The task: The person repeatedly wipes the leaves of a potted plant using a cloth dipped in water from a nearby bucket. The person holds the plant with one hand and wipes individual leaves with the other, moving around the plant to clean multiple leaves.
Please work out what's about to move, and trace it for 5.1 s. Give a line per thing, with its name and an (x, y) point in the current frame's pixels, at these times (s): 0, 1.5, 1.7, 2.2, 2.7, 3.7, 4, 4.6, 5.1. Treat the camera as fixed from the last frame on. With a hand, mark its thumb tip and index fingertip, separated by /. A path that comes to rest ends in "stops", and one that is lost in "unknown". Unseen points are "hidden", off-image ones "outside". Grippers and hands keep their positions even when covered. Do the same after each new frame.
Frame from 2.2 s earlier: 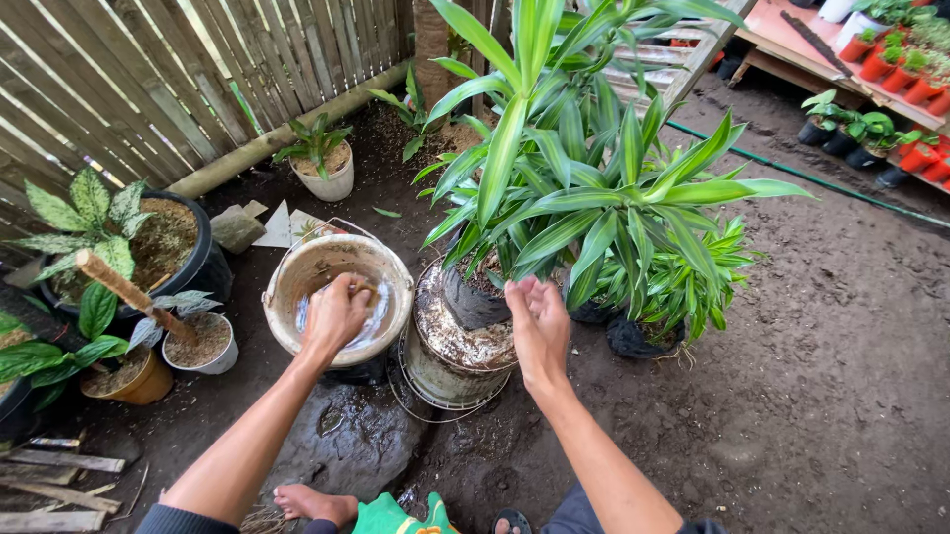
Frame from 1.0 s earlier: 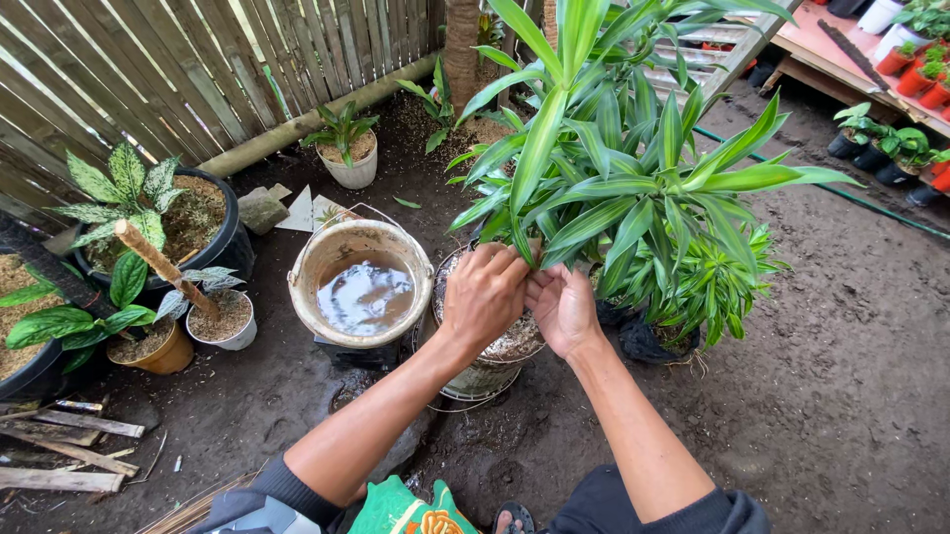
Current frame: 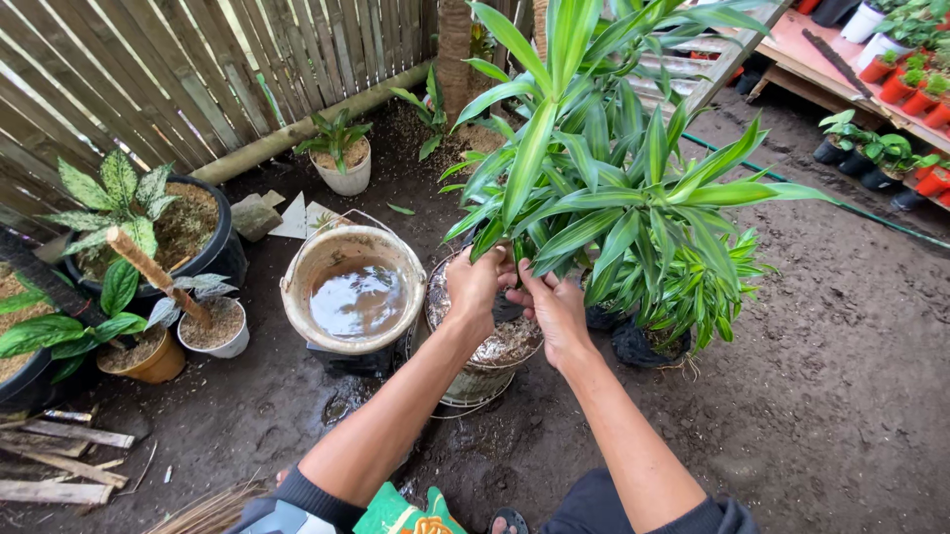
small brown wiping cloth: (503, 255) (488, 257) (489, 259) (491, 263) (493, 267) (496, 279) (473, 281) (526, 266) (435, 284)
left hand: (500, 247)/(504, 243) (489, 270)/(489, 259) (508, 251)/(508, 241) (506, 294)/(512, 278) (486, 269)/(489, 260) (512, 280)/(499, 272) (489, 281)/(481, 276) (509, 290)/(523, 272) (382, 306)/(394, 296)
right hand: (524, 264)/(515, 272) (514, 263)/(516, 252) (514, 273)/(514, 261) (529, 258)/(519, 262) (517, 269)/(513, 278) (522, 263)/(514, 265) (515, 263)/(517, 256) (534, 284)/(528, 272) (517, 325)/(509, 321)

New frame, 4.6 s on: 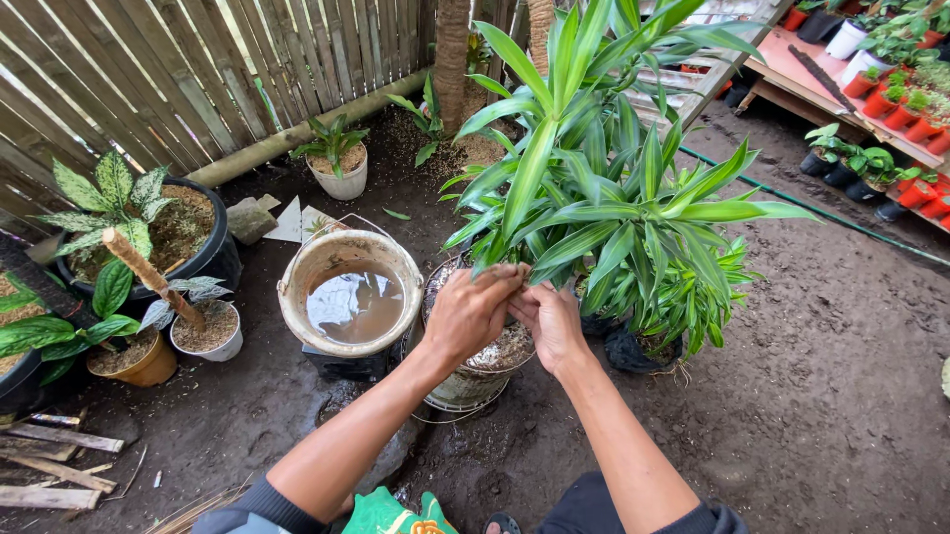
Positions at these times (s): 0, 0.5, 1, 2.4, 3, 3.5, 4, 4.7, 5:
small brown wiping cloth: (521, 271) (430, 289) (364, 301) hidden hidden (513, 287) (504, 266) (493, 239) (490, 240)
left hand: (504, 295)/(518, 277) (376, 311)/(389, 301) (363, 301)/(370, 296) (510, 223)/(515, 201) (521, 269)/(525, 261) (500, 292)/(507, 279) (512, 222)/(506, 222) (521, 230)/(516, 232) (512, 228)/(506, 235)
right hand: (528, 289)/(522, 278) (511, 330)/(504, 327) (497, 306)/(506, 271) (532, 247)/(525, 241) (551, 243)/(541, 250) (529, 247)/(532, 234) (528, 248)/(527, 253) (519, 257)/(517, 272) (533, 239)/(527, 260)

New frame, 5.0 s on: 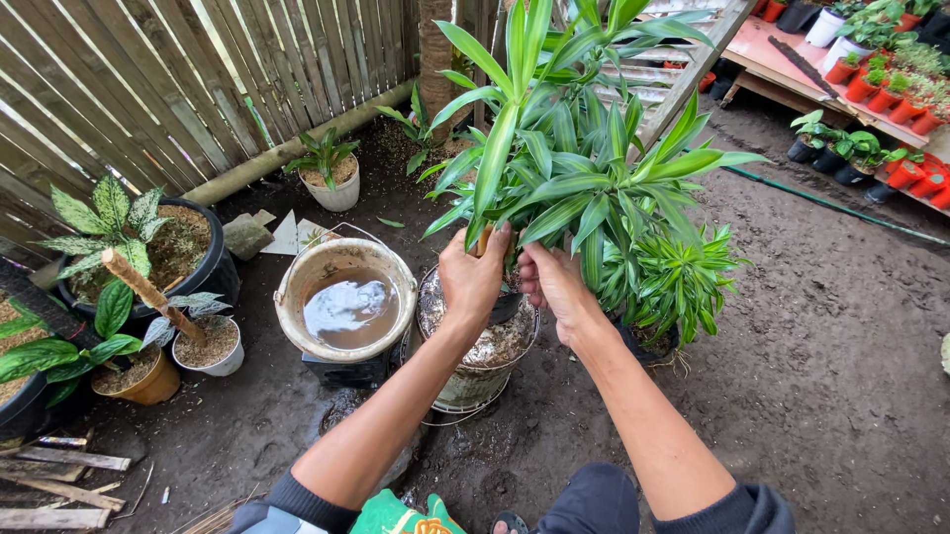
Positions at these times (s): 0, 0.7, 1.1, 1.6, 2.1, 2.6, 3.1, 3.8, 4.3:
small brown wiping cloth: (482, 242) (483, 278) (459, 261) (480, 249) (502, 237) (475, 280) (478, 268) (480, 252) (485, 271)
left hand: (503, 228)/(498, 236) (510, 273)/(501, 281) (464, 272)/(460, 254) (479, 230)/(480, 222) (488, 257)/(499, 233) (466, 284)/(473, 266) (488, 222)/(490, 220) (501, 254)/(494, 244) (507, 272)/(500, 268)
right hand: (525, 238)/(521, 259) (502, 239)/(506, 242) (496, 240)/(498, 229) (493, 249)/(490, 245) (516, 231)/(500, 232) (504, 241)/(503, 221) (504, 253)/(504, 253) (515, 237)/(507, 249) (501, 234)/(500, 247)

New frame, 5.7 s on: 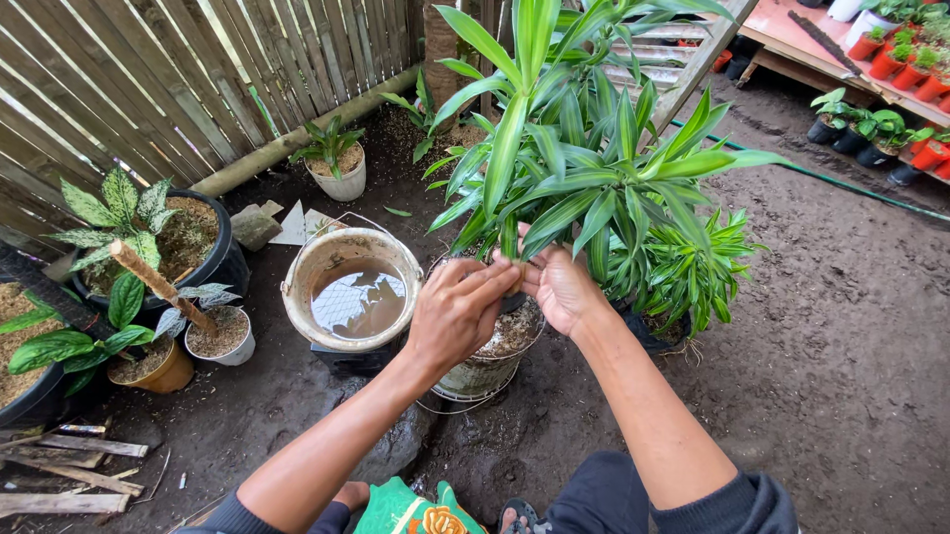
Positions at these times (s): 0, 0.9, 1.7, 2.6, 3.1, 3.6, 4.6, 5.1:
small brown wiping cloth: hidden hidden (365, 303) (508, 252) hidden hidden hidden hidden
left hand: (499, 297)/(517, 270) (362, 295)/(362, 293) (373, 297)/(369, 290) (500, 251)/(503, 247) (509, 235)/(510, 228) (518, 267)/(519, 260) (510, 244)/(512, 234) (494, 232)/(502, 231)
right hand: (528, 229)/(516, 227) (515, 264)/(512, 271) (519, 251)/(521, 257) (526, 255)/(525, 260) (522, 261)/(522, 259) (542, 258)/(532, 259) (526, 250)/(527, 259) (503, 262)/(512, 255)

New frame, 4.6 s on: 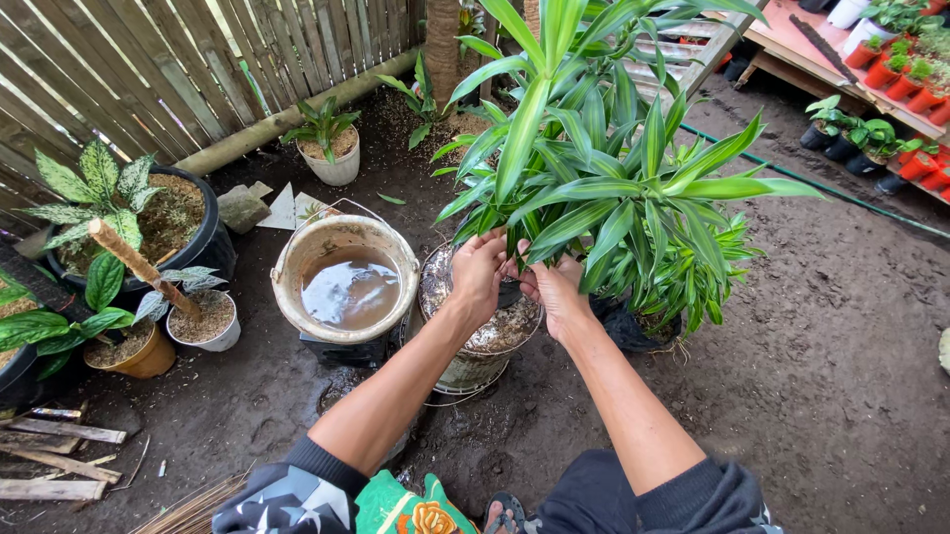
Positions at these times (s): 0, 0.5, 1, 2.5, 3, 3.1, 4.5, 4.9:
left hand: (504, 237)/(507, 227) (489, 225)/(497, 224) (489, 229)/(491, 230) (509, 244)/(508, 225) (508, 265)/(514, 244) (506, 269)/(512, 250) (384, 287)/(384, 279) (501, 273)/(503, 262)
right hand: (521, 244)/(522, 254) (498, 256)/(506, 249) (514, 243)/(510, 246) (518, 250)/(525, 240) (535, 248)/(526, 246) (534, 249)/(522, 246) (526, 256)/(526, 262) (527, 257)/(528, 258)

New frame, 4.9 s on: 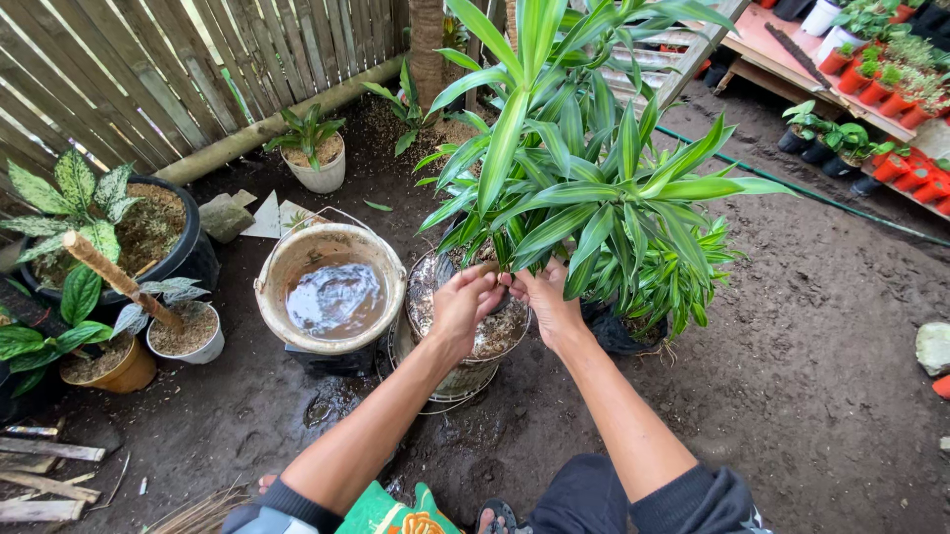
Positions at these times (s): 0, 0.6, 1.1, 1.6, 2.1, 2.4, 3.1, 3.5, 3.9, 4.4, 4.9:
small brown wiping cloth: (488, 271) (481, 253) (483, 266) hidden hidden hidden hidden hidden hidden (308, 293) (353, 298)
left hand: (489, 279)/(491, 267) (501, 242)/(497, 233) (503, 273)/(497, 262) (502, 266)/(502, 248) (504, 248)/(501, 234) (505, 263)/(509, 242) (491, 292)/(500, 274) (423, 296)/(425, 286) (347, 313)/(349, 311) (308, 287)/(301, 282) (348, 305)/(354, 295)
right hand: (515, 262)/(516, 264) (511, 265)/(511, 261) (515, 251)/(518, 249) (515, 254)/(522, 250) (511, 255)/(521, 239) (527, 256)/(517, 255) (510, 261)/(513, 255) (526, 291)/(524, 279) (529, 303)/(520, 302) (525, 267)/(508, 261) (475, 251)/(472, 250)

